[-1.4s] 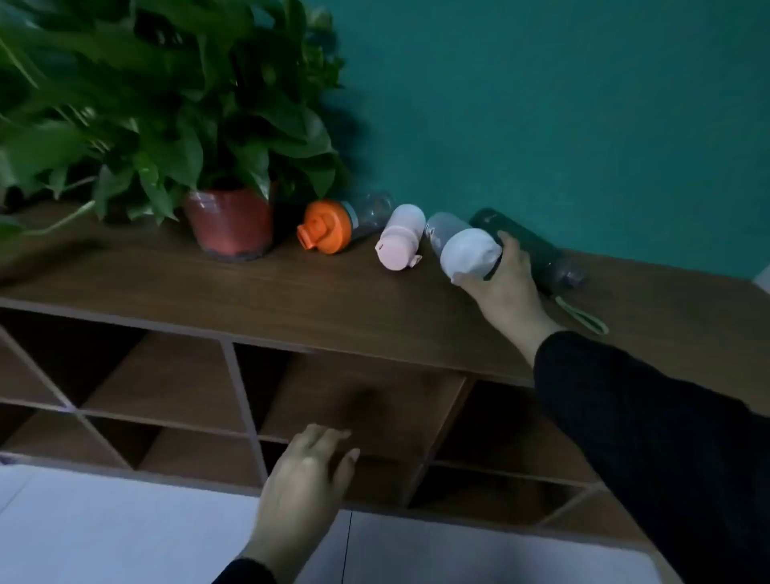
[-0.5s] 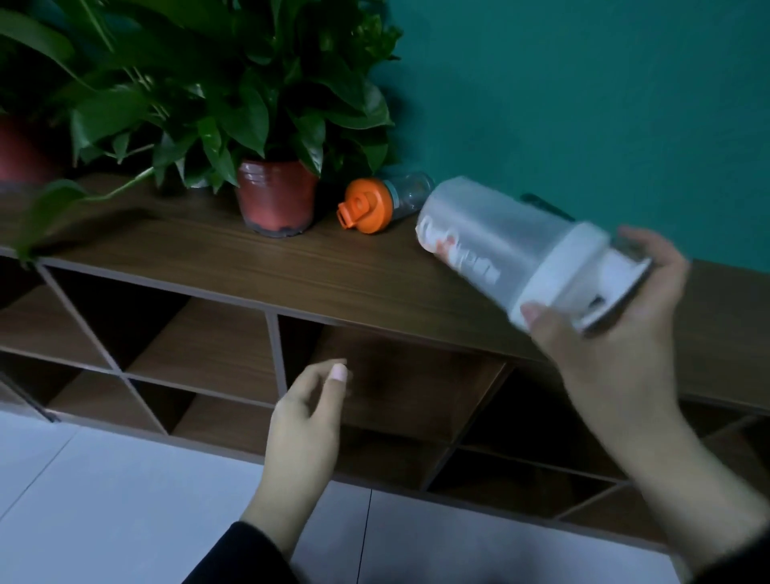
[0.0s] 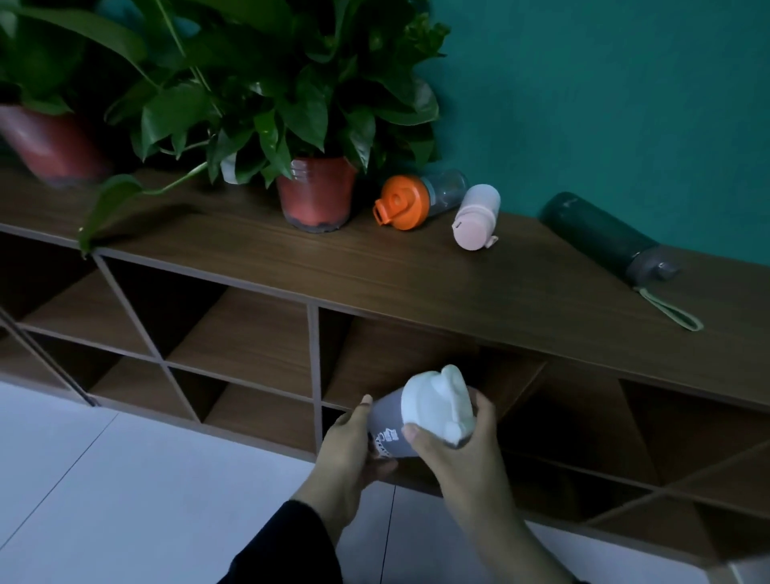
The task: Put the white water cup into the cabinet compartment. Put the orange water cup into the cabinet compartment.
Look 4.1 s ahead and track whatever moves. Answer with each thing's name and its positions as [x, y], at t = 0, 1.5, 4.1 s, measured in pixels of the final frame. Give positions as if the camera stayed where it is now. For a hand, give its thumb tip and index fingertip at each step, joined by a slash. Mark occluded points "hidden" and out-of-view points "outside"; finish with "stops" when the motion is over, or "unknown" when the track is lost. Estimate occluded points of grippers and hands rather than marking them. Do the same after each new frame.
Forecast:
shaker cup with white lid: [417, 417] [370, 350] [373, 351]
clear cup with orange lid: [420, 199] [420, 199] [455, 406]
left hand: [374, 393]/[383, 413] [355, 365]/[351, 349] [411, 423]/[427, 406]
right hand: [402, 431]/[452, 383] [388, 371]/[386, 363] [447, 409]/[468, 361]

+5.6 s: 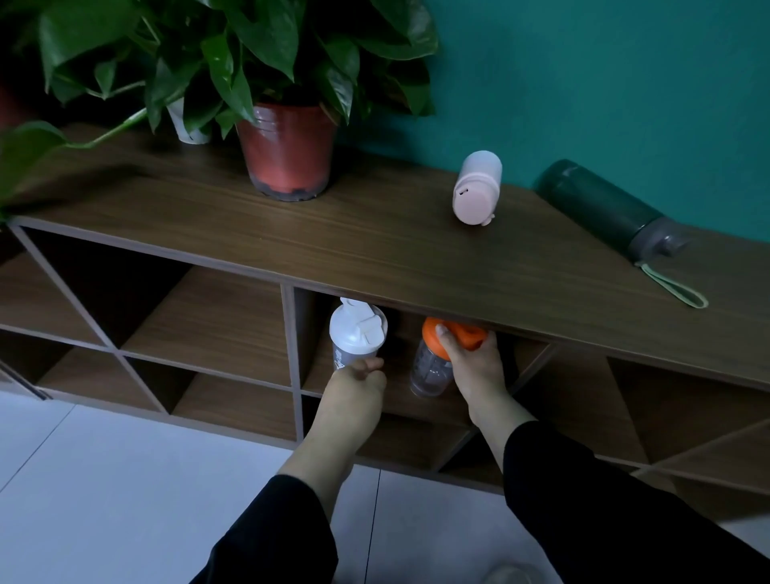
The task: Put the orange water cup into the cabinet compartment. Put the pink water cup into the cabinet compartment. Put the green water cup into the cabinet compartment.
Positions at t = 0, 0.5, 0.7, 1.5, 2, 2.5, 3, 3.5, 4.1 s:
small pink bottle: [478, 188] [478, 188] [478, 188] [478, 188] [490, 184] [750, 378] [576, 416] [539, 386] [540, 382]
left hand: [375, 373]/[388, 359] [375, 371]/[385, 356] [375, 371]/[382, 358] [369, 306]/[358, 267] [373, 307]/[379, 284] [490, 377]/[499, 374] [483, 421]/[477, 404] [484, 389]/[482, 373] [489, 387]/[484, 370]
right hand: [438, 328]/[470, 325] [432, 327]/[474, 328] [449, 360]/[484, 367] [449, 175]/[503, 168] [490, 176]/[512, 188] outside [597, 405]/[613, 402] [541, 370]/[560, 385] [554, 386]/[577, 376]

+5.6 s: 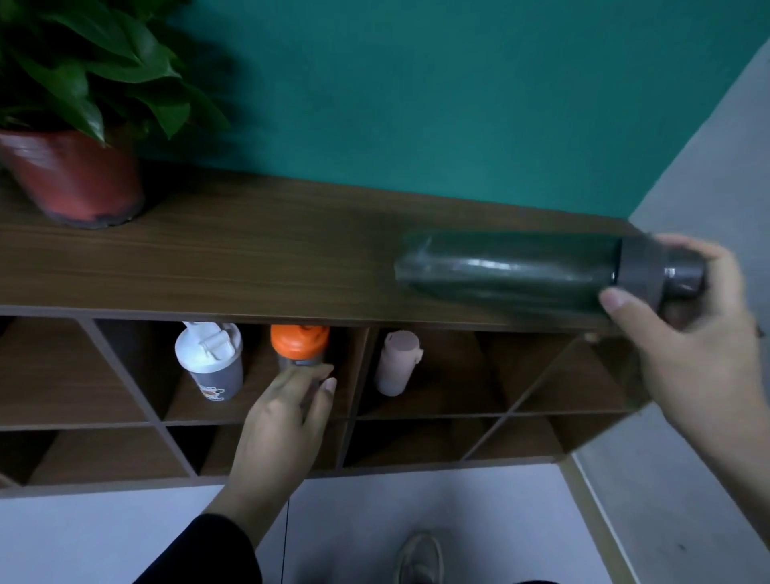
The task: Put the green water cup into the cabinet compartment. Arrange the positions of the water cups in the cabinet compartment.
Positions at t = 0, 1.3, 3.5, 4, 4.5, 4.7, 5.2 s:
dark green bottle with strap: [547, 272] [468, 363] [468, 368] [480, 369] stops
left hand: [328, 384]/[332, 371] [407, 424]/[412, 405] [454, 388]/[444, 366] [399, 393]/[380, 364] [393, 380]/[381, 364] [396, 392]/[392, 367] [399, 375]/[384, 359]
right hand: [603, 289]/[656, 241] [475, 348]/[487, 329] [481, 382]/[485, 369] [428, 376]/[420, 361] [413, 380]/[416, 361] [410, 385]/[412, 360] [413, 385]/[420, 358]

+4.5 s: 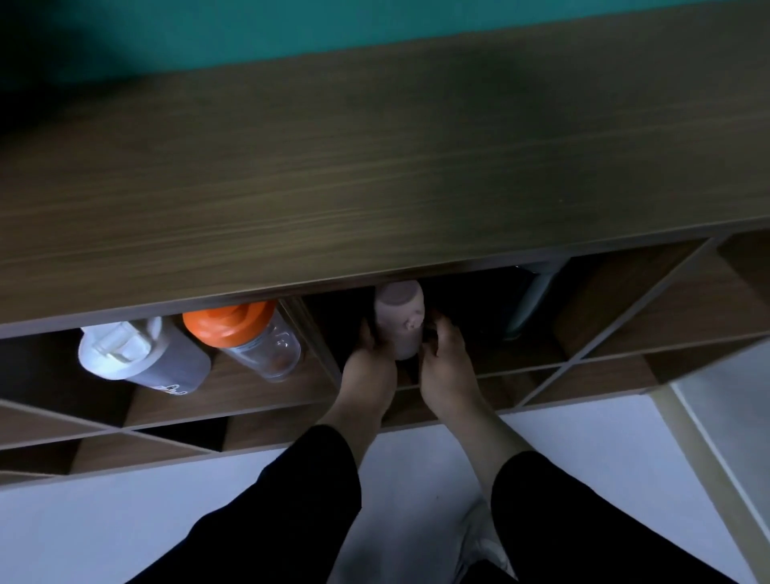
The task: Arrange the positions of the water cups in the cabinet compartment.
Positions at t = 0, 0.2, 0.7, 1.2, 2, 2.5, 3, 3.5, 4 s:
left hand: [390, 344]/[376, 321] [395, 361]/[389, 325] [398, 337]/[382, 312] [288, 420]/[300, 421] [245, 379]/[238, 329] [239, 374]/[242, 326] [121, 416]/[111, 394] [139, 391]/[132, 347] [138, 385]/[139, 344]
right hand: [420, 339]/[424, 310] [416, 347]/[419, 309] [422, 346]/[431, 305] [374, 401]/[379, 395] [260, 347]/[260, 333] [266, 384]/[281, 331] [203, 407]/[211, 375] [171, 403]/[179, 350] [165, 397]/[176, 338]

